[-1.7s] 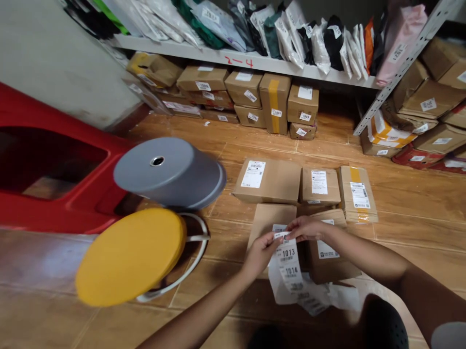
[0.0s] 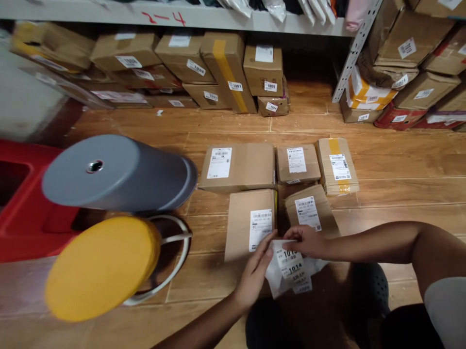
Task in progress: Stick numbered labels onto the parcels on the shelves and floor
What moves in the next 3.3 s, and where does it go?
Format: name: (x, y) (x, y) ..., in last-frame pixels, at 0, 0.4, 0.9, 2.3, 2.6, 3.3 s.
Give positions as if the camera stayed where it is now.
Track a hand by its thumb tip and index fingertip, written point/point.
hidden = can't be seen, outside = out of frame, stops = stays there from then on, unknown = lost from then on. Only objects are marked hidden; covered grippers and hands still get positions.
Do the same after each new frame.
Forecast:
strip of numbered labels: (291, 267) (294, 265) (296, 266) (295, 301) (292, 283) (276, 272)
left hand: (277, 247)/(280, 242) (287, 238)/(285, 252) (293, 244)/(287, 254) (294, 308)/(283, 308) (284, 281)/(286, 279) (270, 257)/(273, 258)
right hand: (277, 252)/(282, 245) (287, 238)/(296, 244) (290, 248)/(294, 243) (330, 249)/(334, 249) (308, 254)/(304, 252) (278, 255)/(281, 252)

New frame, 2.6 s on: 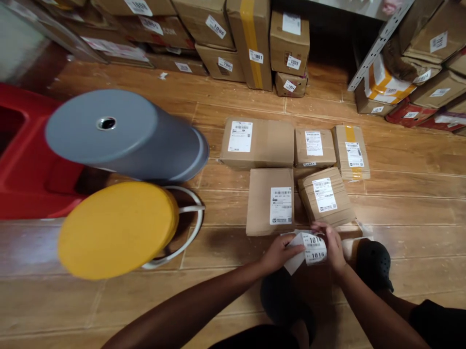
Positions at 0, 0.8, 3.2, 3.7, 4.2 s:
strip of numbered labels: (309, 250) (299, 239) (240, 191) (276, 156) (309, 124)
long cardboard box: (258, 143) (258, 143) (247, 143) (280, 55) (338, 91)
left hand: (305, 247)/(304, 247) (295, 226)/(293, 228) (207, 153)/(213, 161) unknown
right hand: (325, 227)/(318, 226) (303, 223)/(301, 223) (267, 122)/(272, 126) (310, 34)/(305, 47) (355, 89)/(354, 96)

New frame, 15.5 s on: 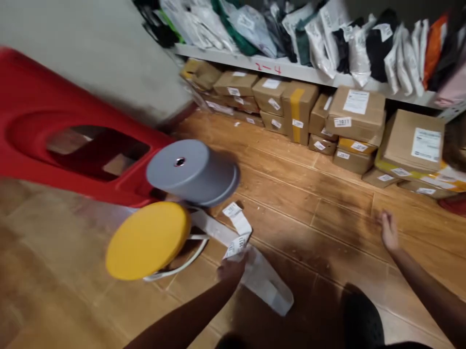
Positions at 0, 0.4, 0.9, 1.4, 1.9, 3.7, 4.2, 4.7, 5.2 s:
strip of numbered labels: (240, 247) (231, 234) hidden hidden hidden hidden hidden hidden hidden
left hand: (250, 248)/(240, 250) (236, 230)/(228, 229) unknown
right hand: (383, 210)/(378, 209) (301, 234)/(301, 238) unknown

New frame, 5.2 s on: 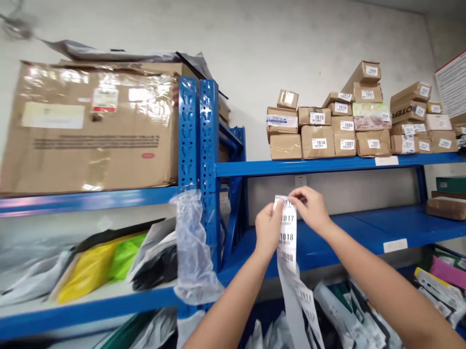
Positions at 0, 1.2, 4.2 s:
strip of numbered labels: (288, 247) (274, 211) hidden
left hand: (288, 203)/(283, 216) (275, 159)/(273, 163) unknown
right hand: (291, 197)/(290, 201) (274, 155)/(277, 155) (288, 98)/(293, 78)

